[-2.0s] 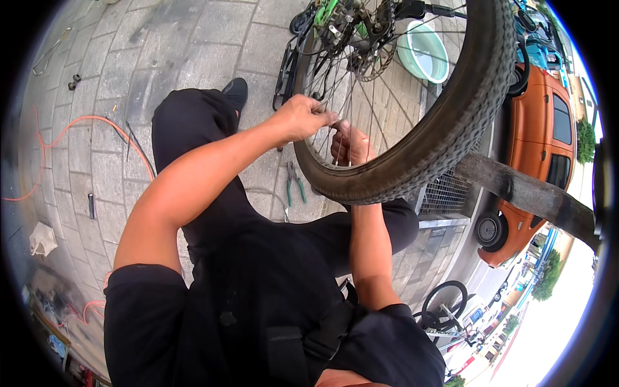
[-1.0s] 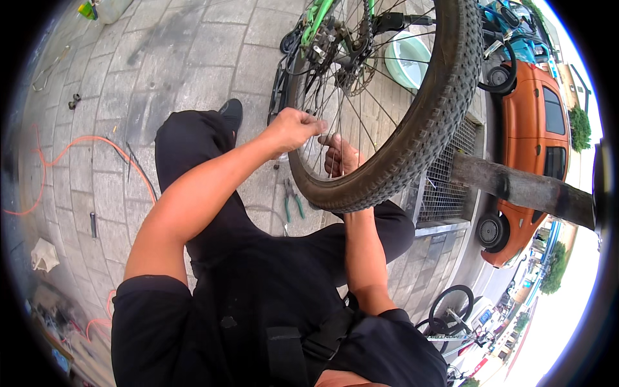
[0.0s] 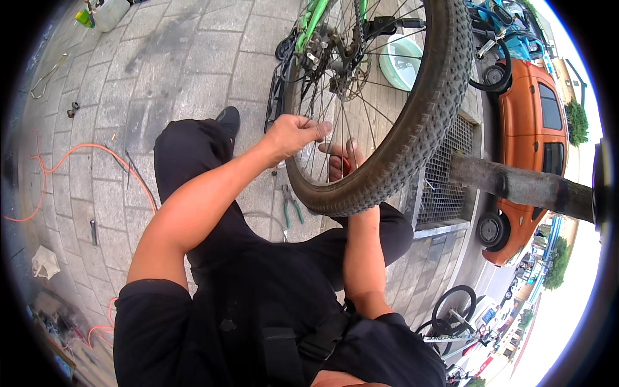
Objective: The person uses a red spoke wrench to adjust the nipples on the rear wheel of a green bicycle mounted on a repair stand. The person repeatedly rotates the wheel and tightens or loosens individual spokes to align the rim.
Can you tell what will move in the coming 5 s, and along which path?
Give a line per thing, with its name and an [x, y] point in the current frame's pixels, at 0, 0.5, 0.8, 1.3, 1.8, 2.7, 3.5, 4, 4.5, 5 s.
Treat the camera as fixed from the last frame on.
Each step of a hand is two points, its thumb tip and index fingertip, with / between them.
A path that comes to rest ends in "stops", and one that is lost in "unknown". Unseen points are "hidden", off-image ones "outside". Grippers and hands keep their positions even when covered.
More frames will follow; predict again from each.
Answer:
rear bicycle wheel with knobby tire: [368, 85] [367, 86] [368, 84] [367, 86] [368, 92] [368, 91] [344, 69] [327, 55] [322, 55] [319, 54]
red spoke wrench: [345, 164] [338, 169] [330, 169] [329, 166] [322, 158] [315, 161] hidden hidden hidden hidden
left hand: [328, 126]/[320, 136] [320, 130]/[316, 134] [323, 130]/[315, 133] [320, 129]/[313, 133] [321, 142]/[311, 140] [321, 144]/[298, 140] [313, 150]/[307, 156] [301, 150]/[300, 149] [301, 155]/[301, 150] [297, 161]/[300, 155]
right hand: [345, 138]/[322, 150] [334, 142]/[319, 148] [325, 147]/[315, 154] [322, 146]/[316, 152] [325, 153]/[319, 160] [313, 157]/[320, 171] [303, 163]/[306, 156] [300, 158]/[302, 153] [300, 157]/[295, 150] [299, 159]/[297, 157]

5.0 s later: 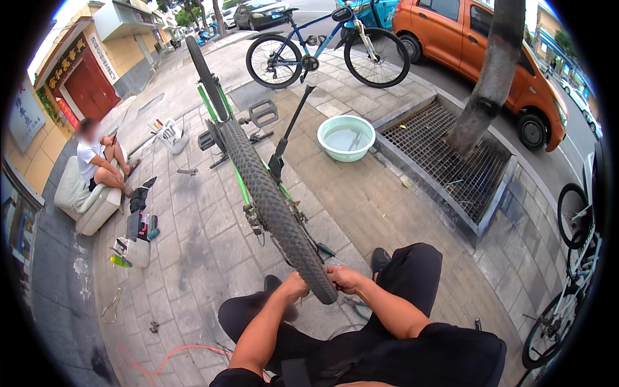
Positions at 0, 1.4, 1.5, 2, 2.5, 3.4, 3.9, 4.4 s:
rear bicycle wheel with knobby tire: [274, 210] [268, 218] [265, 221] [272, 212] [276, 207] [278, 209] [288, 204] [290, 203]
left hand: [320, 281]/[322, 274] [313, 274]/[311, 272] [314, 280]/[310, 278] [318, 274]/[315, 272] [323, 268]/[315, 268] [319, 281]/[320, 270] [318, 273]/[322, 278] [323, 271]/[317, 269]

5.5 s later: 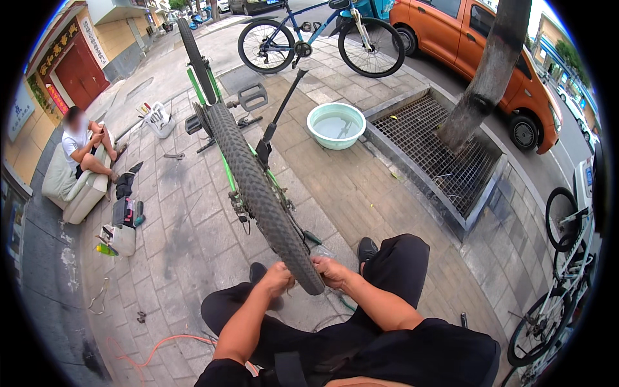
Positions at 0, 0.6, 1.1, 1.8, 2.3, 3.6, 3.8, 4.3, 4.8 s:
rear bicycle wheel with knobby tire: [261, 198] [263, 199] [266, 199] [297, 201] [298, 194] stops
red spoke wrench: hidden hidden hidden [311, 269] [321, 266] [327, 248] [324, 252] [318, 260] [319, 262]
left hand: [301, 273]/[303, 269] [308, 267]/[306, 261] [306, 264]/[301, 260] [305, 263]/[314, 259] [307, 265]/[315, 260] [305, 250]/[304, 252] [305, 251]/[305, 253] [305, 251]/[306, 253] [300, 249]/[295, 248]
right hand: [308, 269]/[298, 263] [309, 268]/[306, 260] [314, 267]/[307, 263] [310, 266]/[303, 258] [323, 255]/[319, 255] [328, 234]/[320, 241] [323, 236]/[316, 246] [307, 246]/[314, 260] [309, 248]/[313, 256]

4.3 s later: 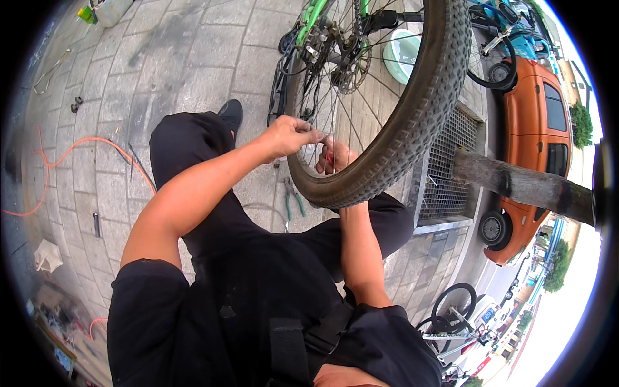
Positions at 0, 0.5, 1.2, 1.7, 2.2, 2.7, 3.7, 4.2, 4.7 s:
rear bicycle wheel with knobby tire: [366, 82] [366, 79] [367, 79] [366, 76] [364, 79] [370, 82] [369, 84] [367, 85] [354, 73]
red spoke wrench: [329, 158] [323, 159] [335, 156] [322, 158] [320, 157] [316, 149] [307, 147] [306, 149] [310, 161]
left hand: [320, 137]/[314, 137] [313, 128]/[304, 121] [327, 122]/[320, 131] [316, 128]/[308, 122] [314, 125]/[309, 118] [316, 126]/[308, 115] [308, 125]/[306, 118] [306, 125]/[305, 117] [308, 150]/[312, 151]
right hand: [333, 137]/[323, 154] [328, 138]/[320, 146] [341, 130]/[322, 141] [327, 140]/[314, 139] [313, 135]/[311, 138] [317, 147]/[318, 141] [313, 145]/[318, 147] [306, 151]/[310, 142] [310, 150]/[302, 150]

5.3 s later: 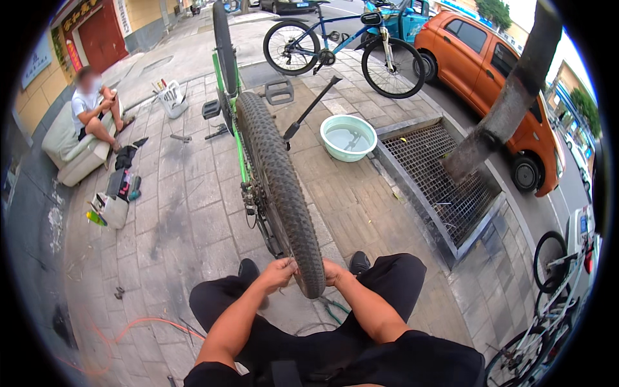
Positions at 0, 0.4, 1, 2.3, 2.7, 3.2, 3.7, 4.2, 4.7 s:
rear bicycle wheel with knobby tire: [278, 193] [273, 194] [269, 194] [272, 194] [276, 191] [302, 193] [305, 192] [300, 193] [301, 196]
red spoke wrench: hidden hidden hidden hidden hidden [316, 267] [318, 266] [320, 260] [329, 256]
left hand: [297, 263]/[297, 272] [301, 265]/[299, 261] [297, 264]/[297, 269] [298, 267]/[292, 265] [288, 249]/[287, 248] [299, 253]/[291, 248] [297, 250]/[291, 247] [298, 243]/[299, 251] [296, 241]/[298, 246]
right hand: [304, 267]/[297, 263] [305, 268]/[298, 262] [301, 267]/[294, 264] [304, 267]/[299, 270] [309, 251]/[304, 250] [308, 251]/[307, 259] [306, 253]/[306, 259] [307, 241]/[303, 256] [316, 237]/[308, 250]

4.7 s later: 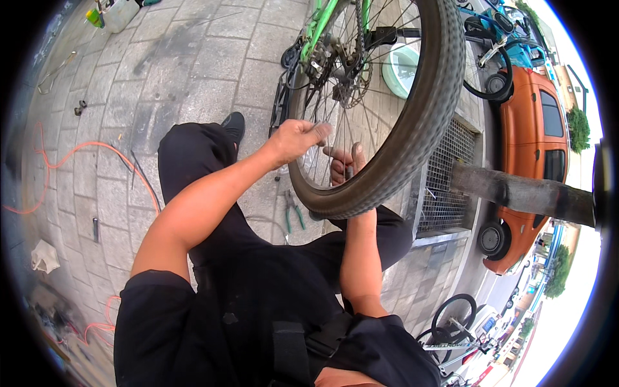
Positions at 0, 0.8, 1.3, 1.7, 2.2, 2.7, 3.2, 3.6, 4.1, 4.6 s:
red spoke wrench: [346, 172] [332, 173] [326, 171] [325, 171] [329, 172] [343, 170] [348, 168] [329, 172] [334, 169] [325, 170]
left hand: [326, 134]/[320, 138] [321, 136]/[319, 142] [316, 135]/[312, 142] [317, 134]/[314, 141] [318, 135]/[312, 138] [331, 136]/[322, 146] [325, 131]/[318, 138] [312, 128]/[301, 128] [322, 137]/[315, 143] [330, 135]/[324, 147]
right hand: [349, 145]/[328, 150] [334, 143]/[316, 152] [332, 143]/[314, 150] [323, 148]/[315, 157] [329, 148]/[318, 154] [339, 142]/[327, 151] [349, 143]/[327, 151] [330, 147]/[319, 155] [333, 145]/[322, 155] [321, 145]/[318, 156]

